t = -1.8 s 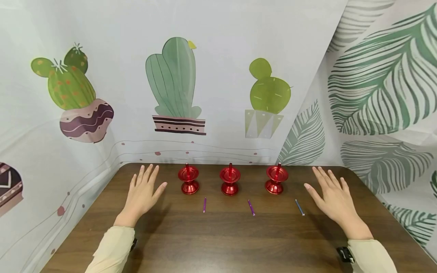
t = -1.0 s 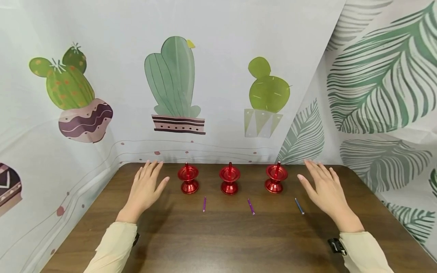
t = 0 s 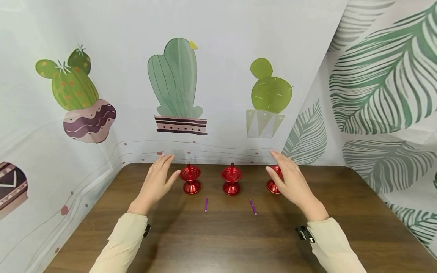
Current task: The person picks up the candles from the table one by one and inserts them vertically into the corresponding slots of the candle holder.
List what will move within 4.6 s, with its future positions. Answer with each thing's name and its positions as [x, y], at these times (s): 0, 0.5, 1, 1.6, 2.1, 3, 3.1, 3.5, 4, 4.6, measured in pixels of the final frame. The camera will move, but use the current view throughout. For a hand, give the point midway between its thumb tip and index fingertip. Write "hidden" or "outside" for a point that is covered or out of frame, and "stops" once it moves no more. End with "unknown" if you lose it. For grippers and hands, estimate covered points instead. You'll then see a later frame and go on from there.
left hand: [177, 165] [181, 163] [184, 165] [188, 172] stops
right hand: [270, 162] [250, 160] [233, 163] [216, 170] [203, 177] [202, 194] [202, 196] [205, 202] [207, 202] [210, 204]

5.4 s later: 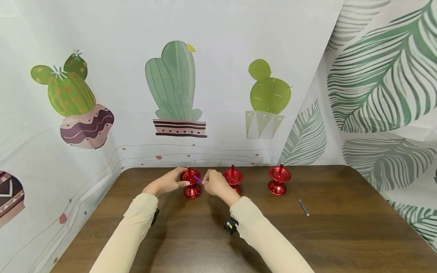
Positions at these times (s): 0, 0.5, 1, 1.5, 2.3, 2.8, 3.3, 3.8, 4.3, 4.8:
purple candle: [199, 179] [191, 164] [189, 158] [189, 160] stops
left hand: [189, 176] [189, 177] [189, 177] [189, 177] [189, 177] [190, 177] [188, 176] [184, 170] [207, 168] [227, 173]
right hand: [204, 184] [192, 168] [189, 161] [189, 163] [188, 165] [189, 165] [191, 165] [202, 161] [229, 157] [247, 164]

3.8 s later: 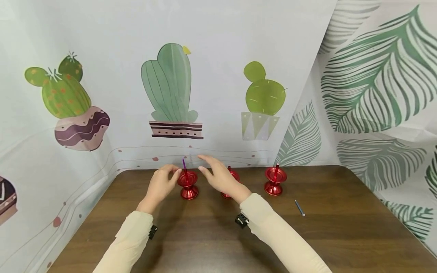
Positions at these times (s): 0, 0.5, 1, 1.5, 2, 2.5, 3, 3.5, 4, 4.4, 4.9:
purple candle: [251, 210] [251, 210] [251, 210] [251, 210] [251, 210] [251, 210] [251, 210] [250, 210] [249, 193] [242, 171] [229, 159]
left hand: [181, 172] [203, 169] [224, 174] [229, 176] stops
right hand: [199, 162] [224, 158] [243, 164] [245, 170] [246, 176] [250, 196] [251, 210] [257, 211] [254, 196] [244, 174] [231, 160]

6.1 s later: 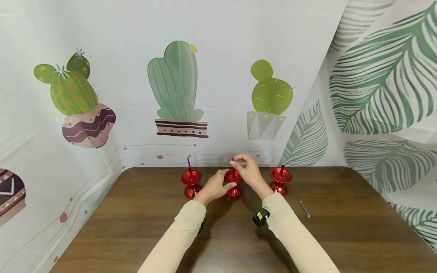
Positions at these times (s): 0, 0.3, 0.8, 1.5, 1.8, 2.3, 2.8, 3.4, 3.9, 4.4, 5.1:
left hand: [233, 177] [233, 177] [233, 177] [231, 178] [237, 180] [252, 181] [267, 176] [279, 173] stops
right hand: [233, 162] [234, 164] [233, 165] [239, 170] [246, 177] [264, 188] [276, 193] [285, 193] [295, 193] [302, 204] [306, 209]

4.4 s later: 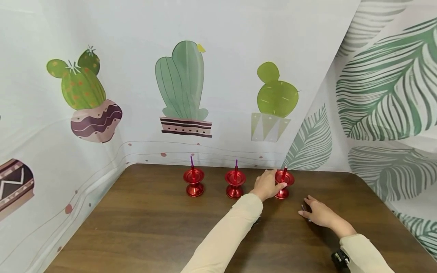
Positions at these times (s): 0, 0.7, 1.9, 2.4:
blue candle: [305, 211] [300, 210] [288, 160] hidden
right hand: [304, 207] [307, 213] [293, 159] unknown

